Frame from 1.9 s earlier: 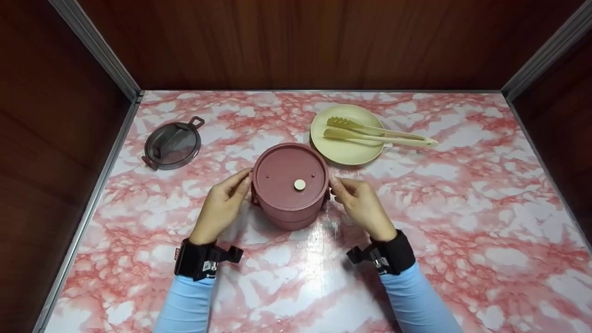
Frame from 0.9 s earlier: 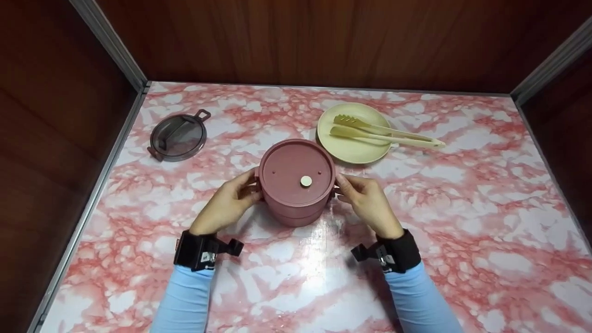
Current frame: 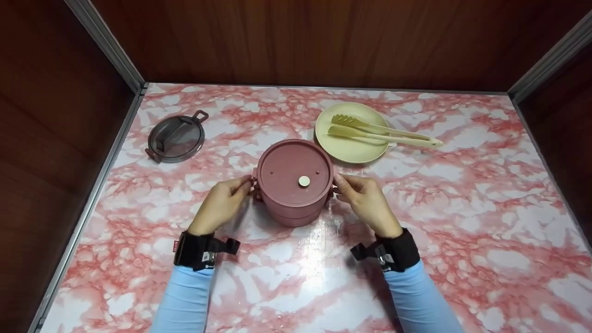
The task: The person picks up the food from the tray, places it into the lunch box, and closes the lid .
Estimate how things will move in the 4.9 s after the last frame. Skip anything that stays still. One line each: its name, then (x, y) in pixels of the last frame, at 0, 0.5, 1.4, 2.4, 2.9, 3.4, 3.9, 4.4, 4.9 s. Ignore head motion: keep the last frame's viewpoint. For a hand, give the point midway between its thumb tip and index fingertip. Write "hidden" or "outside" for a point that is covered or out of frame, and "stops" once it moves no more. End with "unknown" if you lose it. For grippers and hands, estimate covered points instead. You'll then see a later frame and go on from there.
dark transparent lid with handle: (177, 138) (177, 138) (177, 138) (177, 138) (177, 138) (177, 138) (180, 137) (186, 136) (239, 135)
left hand: (258, 180) (258, 166) (272, 170) (272, 174) (272, 175) (220, 135) (178, 127) (182, 124) (230, 119)

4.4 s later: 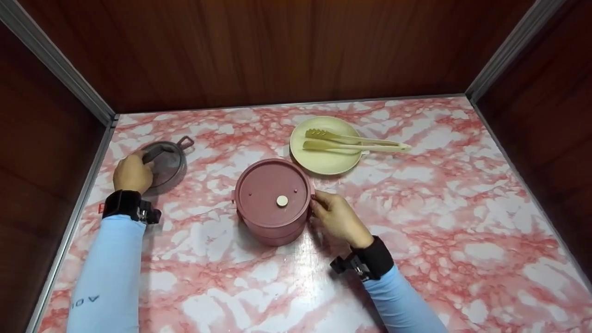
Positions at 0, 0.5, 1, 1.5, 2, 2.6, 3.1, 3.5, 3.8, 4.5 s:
dark transparent lid with handle: (160, 166) (211, 161) (268, 193) (276, 193) (278, 191) stops
left hand: (155, 153) (202, 146) (261, 174) (274, 178) (277, 175) (277, 175) (250, 166) (248, 177) (253, 182) (252, 180)
right hand: (310, 195) (309, 195) (309, 196) (311, 194) (310, 195) (310, 196) (329, 182) (330, 174) (321, 179) (318, 184)

